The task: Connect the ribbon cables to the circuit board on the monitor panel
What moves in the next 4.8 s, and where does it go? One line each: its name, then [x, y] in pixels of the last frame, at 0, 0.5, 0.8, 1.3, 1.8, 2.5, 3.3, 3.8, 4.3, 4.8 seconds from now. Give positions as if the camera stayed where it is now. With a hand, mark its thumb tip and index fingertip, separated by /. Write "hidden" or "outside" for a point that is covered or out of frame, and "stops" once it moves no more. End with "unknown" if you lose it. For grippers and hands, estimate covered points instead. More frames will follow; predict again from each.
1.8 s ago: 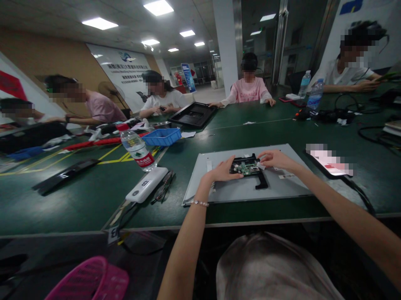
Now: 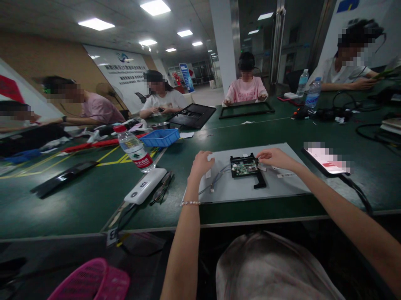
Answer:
long white tape strip: [208, 172] [212, 172] [213, 162] [220, 172] [221, 175] [223, 176] [221, 174] [221, 173] [213, 169] [210, 163]
short white tape strip: [261, 167] [262, 166] [261, 166] [262, 167] [262, 168] [262, 168] [262, 168] [262, 168] [263, 169] [273, 162]
left hand: [213, 159]/[213, 154] [208, 163]/[211, 161] [215, 158]/[216, 155] [217, 160]/[219, 159] [222, 176]/[222, 170] [223, 174]/[222, 170] [218, 165]/[219, 166] [215, 169]/[219, 166] [207, 162]/[213, 160] [236, 165]/[235, 154]
right hand: [261, 161]/[257, 159] [261, 159]/[257, 159] [259, 158]/[254, 157] [246, 168]/[237, 165] [228, 189]/[225, 184] [228, 195]/[227, 188] [230, 193]/[226, 187] [262, 157]/[261, 157] [263, 169]/[262, 169] [271, 157]/[271, 155]

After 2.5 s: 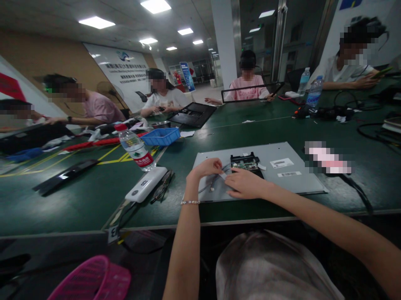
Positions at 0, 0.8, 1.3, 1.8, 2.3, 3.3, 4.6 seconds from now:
long white tape strip: [223, 175] [221, 173] [221, 172] [213, 167] [210, 162] stops
short white tape strip: [262, 167] [262, 167] [262, 167] [263, 167] [274, 161] stops
left hand: [223, 173]/[222, 169] [218, 164]/[219, 165] [215, 168]/[219, 165] [207, 161]/[213, 159] [237, 164]/[235, 153] [238, 166]/[235, 153] [240, 177]/[237, 152]
right hand: [228, 194]/[227, 186] [230, 191]/[226, 186] [263, 156]/[261, 156] [263, 168]/[262, 168] [271, 156]/[271, 154] [265, 151]/[263, 152] [263, 152]/[261, 150]

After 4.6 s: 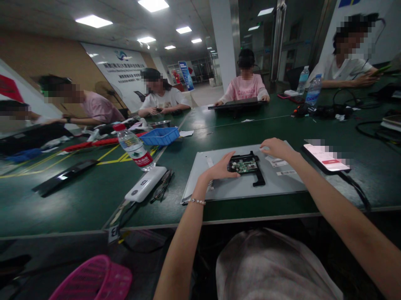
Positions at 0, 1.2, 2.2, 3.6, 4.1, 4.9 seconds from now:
short white tape strip: [271, 160] hidden [270, 160] [261, 165] stops
right hand: [262, 151]/[260, 149] [248, 153]/[250, 155] [270, 159]/[270, 157] [259, 164]/[258, 162] stops

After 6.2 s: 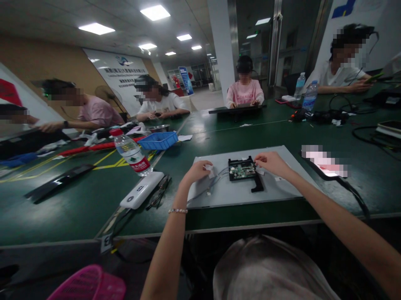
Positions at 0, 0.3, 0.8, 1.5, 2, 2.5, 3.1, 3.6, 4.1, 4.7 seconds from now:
long white tape strip: [211, 172] [212, 169] [218, 178] [218, 180] [218, 179] [218, 180] [216, 176] [217, 179] [206, 176] [206, 176]
short white tape strip: [259, 170] [260, 171] [260, 171] [260, 172] [260, 172] [260, 172] [260, 172] [259, 172] [259, 172] [269, 168]
left hand: [210, 172]/[213, 166] [208, 163]/[210, 162] [217, 175]/[220, 173] [216, 176]/[220, 173] [218, 177]/[220, 173] [216, 176]/[220, 173] [214, 172]/[215, 163] [211, 173]/[217, 171] [206, 167]/[211, 167] [204, 167]/[208, 167]
right hand: [257, 162]/[254, 163] [255, 163]/[252, 163] [233, 177]/[228, 178] [225, 183]/[225, 186] [223, 197]/[224, 191] [222, 200]/[224, 194] [244, 169]/[241, 168] [261, 171]/[257, 168] [260, 172]/[256, 168] [269, 164]/[267, 161]

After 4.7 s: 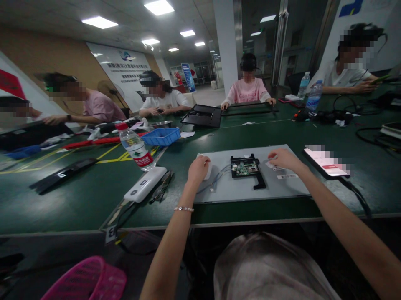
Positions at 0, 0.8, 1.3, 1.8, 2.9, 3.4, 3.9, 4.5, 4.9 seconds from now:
short white tape strip: [271, 165] [271, 165] [271, 165] [271, 165] [271, 165] [271, 166] [265, 165] [261, 169] [261, 167]
left hand: [206, 163]/[210, 163] [208, 162]/[210, 158] [208, 162]/[211, 157] [244, 171]/[238, 148] [243, 174]/[236, 153] [243, 174]/[236, 153] [243, 174]/[236, 153] [243, 174]/[237, 153] [248, 166]/[252, 158]
right hand: [271, 162]/[269, 159] [249, 154]/[247, 155] [262, 155]/[258, 154] [261, 155]/[259, 156] [254, 154]/[251, 152] [269, 166]/[269, 164] [263, 164]/[263, 162] [260, 168]/[260, 166] [259, 166]/[260, 165]

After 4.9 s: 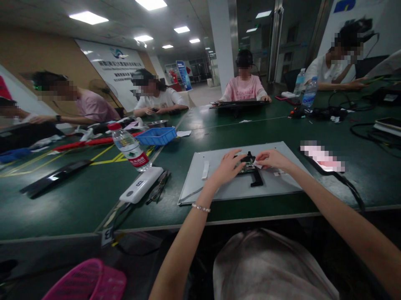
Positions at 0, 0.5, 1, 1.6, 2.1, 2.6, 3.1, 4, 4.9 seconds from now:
long white tape strip: [206, 170] [206, 170] [206, 170] [205, 171] [205, 172] [217, 173] [217, 173] [220, 177] [213, 167]
left hand: [244, 164]/[248, 156] [252, 169]/[258, 166] [252, 169]/[257, 166] [231, 159]/[233, 150] [209, 165]/[210, 164] [213, 162]/[214, 162] [211, 168]/[215, 167] [216, 173]/[216, 171] [213, 173]/[215, 173]
right hand: [255, 164]/[256, 163] [257, 165]/[256, 164] [258, 166]/[256, 165] [258, 159]/[258, 162] [255, 159]/[254, 161] [251, 158]/[249, 160] [224, 179]/[221, 178] [233, 187]/[227, 181] [261, 163]/[257, 160]

